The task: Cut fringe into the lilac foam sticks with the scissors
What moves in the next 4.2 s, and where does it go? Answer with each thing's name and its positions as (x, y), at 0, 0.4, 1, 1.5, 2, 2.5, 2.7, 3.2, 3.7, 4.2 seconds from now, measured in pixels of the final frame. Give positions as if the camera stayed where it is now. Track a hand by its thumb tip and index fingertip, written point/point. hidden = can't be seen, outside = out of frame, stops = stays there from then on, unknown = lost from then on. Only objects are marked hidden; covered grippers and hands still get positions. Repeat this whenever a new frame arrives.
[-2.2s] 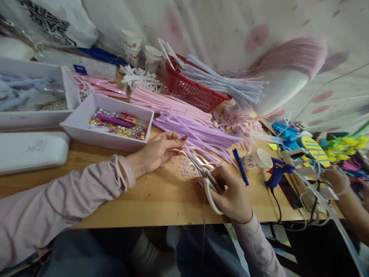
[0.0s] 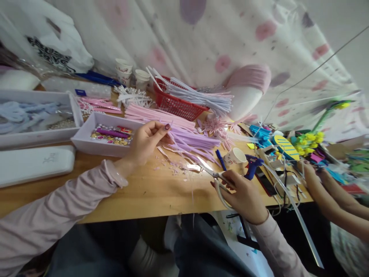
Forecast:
white-handled scissors: (216, 175) (235, 165) (195, 181) stops
thin lilac stick: (172, 138) (175, 150) (176, 161) stops
left hand: (173, 125)/(167, 132) (177, 138)/(169, 144) (181, 152)/(171, 160) stops
right hand: (214, 185)/(219, 183) (228, 174)/(236, 174) (193, 190)/(201, 187) (191, 192)/(201, 192) (190, 194)/(201, 193) (190, 192)/(202, 193) stops

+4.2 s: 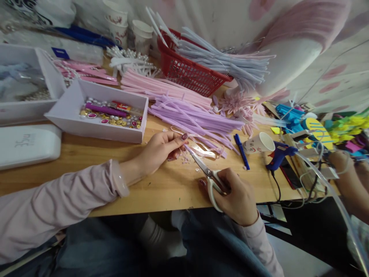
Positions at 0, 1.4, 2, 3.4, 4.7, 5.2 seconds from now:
white-handled scissors: (209, 174) (231, 180) (236, 171) (209, 171) (236, 177) (217, 174)
thin lilac stick: (187, 148) (192, 148) (192, 147) (188, 150) (195, 153) (194, 156)
left hand: (193, 135)/(184, 147) (197, 140)/(185, 146) (197, 142)/(188, 141) (187, 140)/(179, 149) (195, 148)/(190, 151) (195, 151)/(191, 151)
right hand: (205, 183)/(217, 185) (237, 187)/(244, 187) (227, 182)/(235, 177) (210, 178)/(216, 177) (242, 186)/(248, 179) (216, 184)/(223, 177)

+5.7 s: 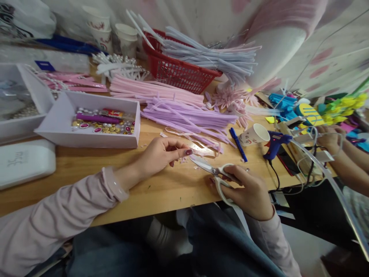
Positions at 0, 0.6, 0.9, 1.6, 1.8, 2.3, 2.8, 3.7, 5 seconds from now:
white-handled scissors: (214, 172) (215, 173) (215, 173) (236, 173) (236, 175) (248, 175) (214, 175) (214, 175) (211, 176)
left hand: (194, 152)/(189, 155) (194, 153)/(189, 155) (194, 152)/(189, 154) (194, 146)/(185, 150) (194, 145)/(185, 149) (191, 149)/(183, 144) (188, 148)/(181, 144) stops
right hand: (216, 180)/(223, 177) (216, 180)/(225, 179) (216, 180)/(225, 180) (237, 182)/(243, 179) (238, 185)/(240, 180) (247, 184)/(249, 179) (214, 184)/(223, 185) stops

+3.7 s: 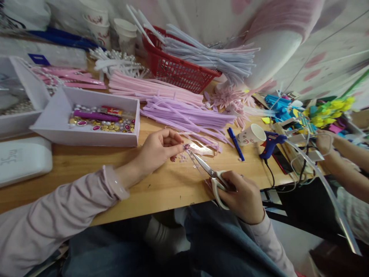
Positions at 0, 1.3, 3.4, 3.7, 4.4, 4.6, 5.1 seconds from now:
white-handled scissors: (213, 174) (210, 175) hidden (343, 93) (210, 156) (215, 156) (208, 165)
thin lilac stick: (189, 152) (187, 150) hidden (172, 95) (167, 138) (171, 146) (173, 146)

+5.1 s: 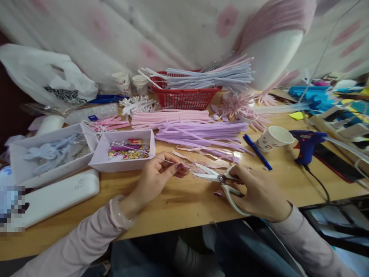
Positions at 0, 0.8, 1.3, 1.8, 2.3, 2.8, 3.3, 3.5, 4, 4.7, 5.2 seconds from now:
right hand: (219, 189)/(231, 182) (220, 188)/(231, 185) (222, 188)/(234, 186) (227, 187)/(235, 180) (223, 190)/(233, 183) (223, 190)/(235, 183) (222, 191)/(233, 185) (222, 190)/(233, 186) (224, 190)/(235, 186) (231, 183)/(234, 183) (223, 186)/(232, 183)

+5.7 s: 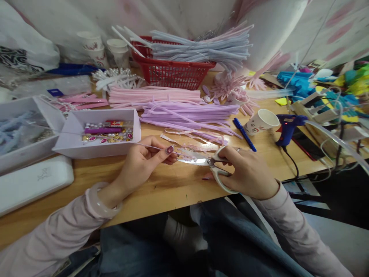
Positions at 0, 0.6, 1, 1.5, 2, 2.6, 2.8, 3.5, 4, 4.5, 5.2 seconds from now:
white-handled scissors: (210, 162) (210, 162) (211, 163) (236, 159) (230, 161) (208, 160) (207, 159) (207, 160) (213, 157) (210, 160) (207, 160)
thin lilac stick: (169, 151) (169, 151) (169, 151) (165, 148) (162, 144) (164, 146) stops
left hand: (176, 147)/(168, 153) (174, 148)/(168, 154) (173, 148)/(168, 154) (171, 144)/(165, 151) (168, 140)/(161, 149) (170, 142)/(163, 153) (170, 143)/(164, 154) (168, 142)/(164, 155) (171, 142)/(165, 152) (172, 143)/(166, 151) (169, 142)/(164, 152)
right hand: (212, 168)/(222, 163) (211, 167)/(221, 165) (211, 169)/(224, 167) (237, 165)/(242, 157) (236, 168)/(236, 165) (206, 166)/(215, 159) (208, 165)/(217, 161) (208, 164)/(216, 161) (210, 163)/(227, 163) (211, 166)/(219, 161) (209, 162)/(215, 158)

